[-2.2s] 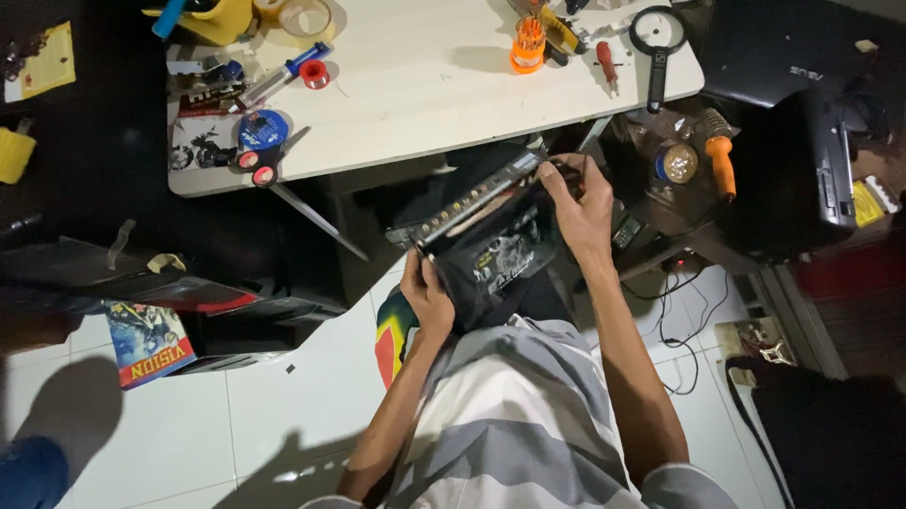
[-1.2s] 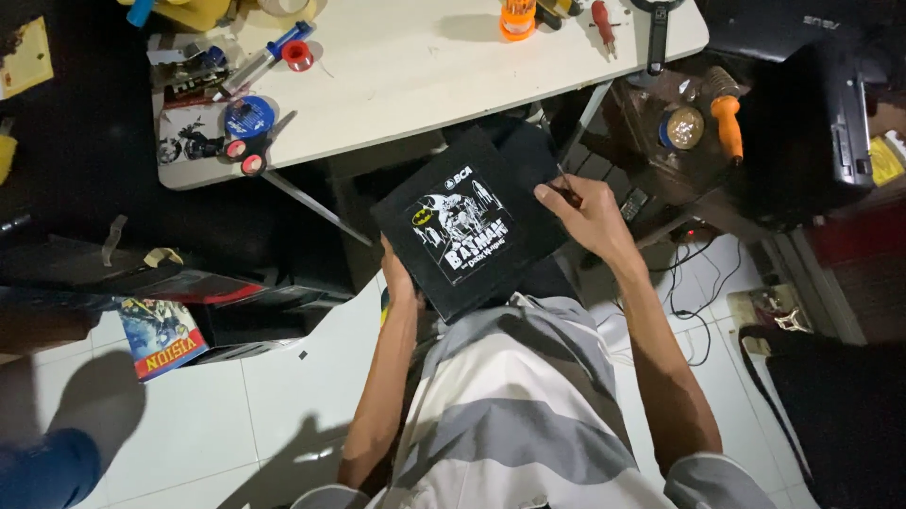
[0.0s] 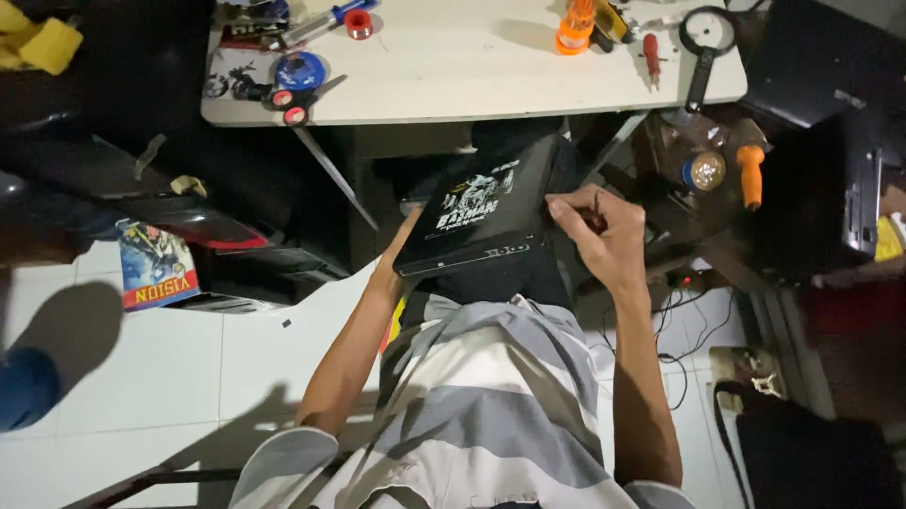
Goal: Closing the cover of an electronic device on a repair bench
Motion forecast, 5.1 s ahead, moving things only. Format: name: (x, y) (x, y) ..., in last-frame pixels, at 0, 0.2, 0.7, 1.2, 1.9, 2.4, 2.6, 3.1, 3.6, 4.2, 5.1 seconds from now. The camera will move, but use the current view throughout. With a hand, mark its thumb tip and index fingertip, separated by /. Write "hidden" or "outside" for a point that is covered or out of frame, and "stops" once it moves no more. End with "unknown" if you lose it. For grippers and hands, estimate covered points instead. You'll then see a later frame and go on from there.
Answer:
black DVD player with Batman sticker: (478, 206) (481, 204) (476, 200) (487, 207) (478, 183) (466, 117) (466, 116) (473, 98) (474, 91) (475, 91) (483, 90)
small thin screwdriver: (595, 215) (578, 231) (560, 231) (588, 216) (567, 239) (541, 231) (545, 218) (557, 179) (556, 177) (536, 215) (539, 180)
left hand: (422, 197)/(431, 203) (415, 196)/(426, 201) (382, 229)/(397, 229) (415, 207)/(430, 209) (388, 191)/(388, 175) (394, 146)/(362, 149) (396, 148)/(366, 150) (419, 145)/(390, 102) (433, 152)/(427, 108) (431, 147)/(427, 108) (444, 148)/(437, 112)
right hand: (550, 203)/(550, 208) (542, 210)/(531, 201) (534, 212)/(521, 203) (584, 209)/(568, 192) (588, 201)/(584, 197) (507, 219)/(533, 181) (507, 207)/(534, 171) (533, 167)/(551, 138) (533, 167)/(549, 139) (549, 196)/(526, 184) (537, 187)/(528, 173)

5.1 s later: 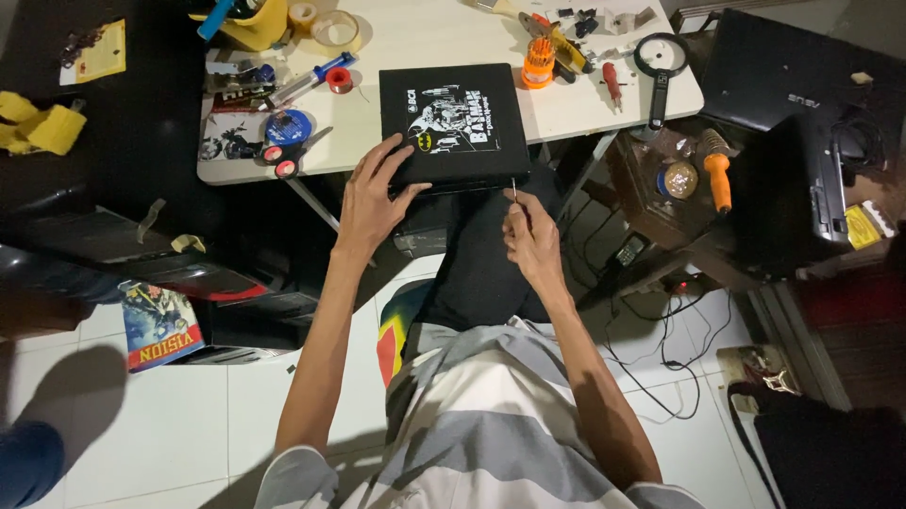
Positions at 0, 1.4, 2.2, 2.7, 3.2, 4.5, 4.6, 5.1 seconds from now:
black DVD player with Batman sticker: (453, 124) (455, 124) (451, 121) (444, 114) (447, 113) (444, 112) (444, 110) (437, 115)
small thin screwdriver: (515, 201) (524, 192) (516, 191) (496, 190) (496, 192) (504, 191) (504, 197) (504, 183)
left hand: (423, 181)/(413, 148) (426, 179)/(415, 144) (417, 175)/(403, 140) (401, 168)/(425, 147) (471, 185)/(482, 140) (491, 173)/(513, 160) (487, 171)/(510, 160) (461, 195)/(483, 179)
right hand: (514, 207)/(504, 195) (526, 192)/(512, 184) (517, 190)/(505, 205) (498, 193)/(485, 207) (498, 194)/(486, 208) (505, 190)/(496, 210) (498, 197)/(496, 216) (498, 192)/(491, 196)

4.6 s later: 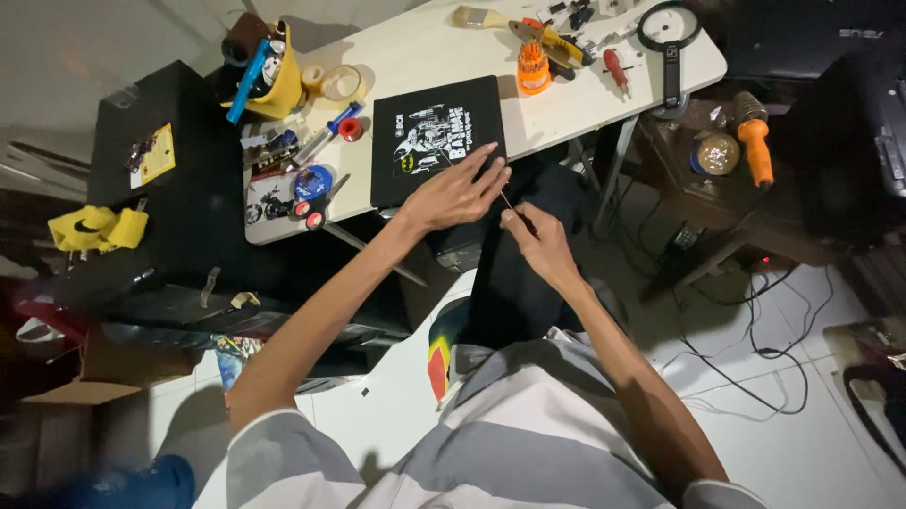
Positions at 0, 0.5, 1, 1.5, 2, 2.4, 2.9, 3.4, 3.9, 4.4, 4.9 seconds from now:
black DVD player with Batman sticker: (436, 140) (426, 149) (418, 153) (431, 157) (441, 133) stops
small thin screwdriver: (512, 211) (510, 197) (499, 97) (519, 106) (540, 120) (540, 123) (539, 126) (536, 136) (536, 136) (532, 136) (509, 174)
left hand: (489, 189)/(510, 174) (465, 218)/(482, 200) (454, 219)/(477, 213) (449, 233)/(472, 219) (412, 201)/(398, 197) (408, 203)/(406, 194) (410, 203)/(409, 200) (419, 214)/(411, 201) (442, 211)/(412, 200) (429, 204)/(409, 203) (432, 205)/(412, 209)
right hand: (506, 212)/(508, 230) (505, 207)/(500, 212) (489, 107)/(494, 90) (502, 110)/(506, 106) (521, 126)/(526, 121) (531, 128)/(525, 125) (526, 136)/(528, 135) (536, 143)/(529, 127) (538, 141)/(529, 127) (540, 146)/(527, 121) (518, 188)/(506, 172)

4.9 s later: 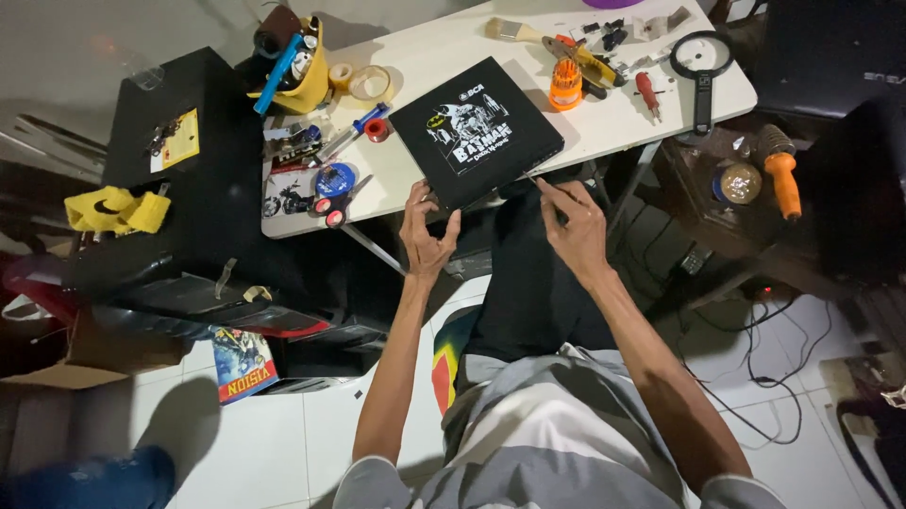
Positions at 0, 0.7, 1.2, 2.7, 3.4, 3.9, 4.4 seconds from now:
left hand: (457, 209)/(436, 211) (456, 208)/(436, 213) (459, 210)/(436, 212) (459, 210)/(441, 186) stops
right hand: (547, 198)/(536, 182) (542, 196)/(534, 176) (536, 200)/(530, 181) (540, 178)/(533, 169) (541, 190)/(533, 166) (539, 200)/(532, 166) (554, 190)/(534, 168)

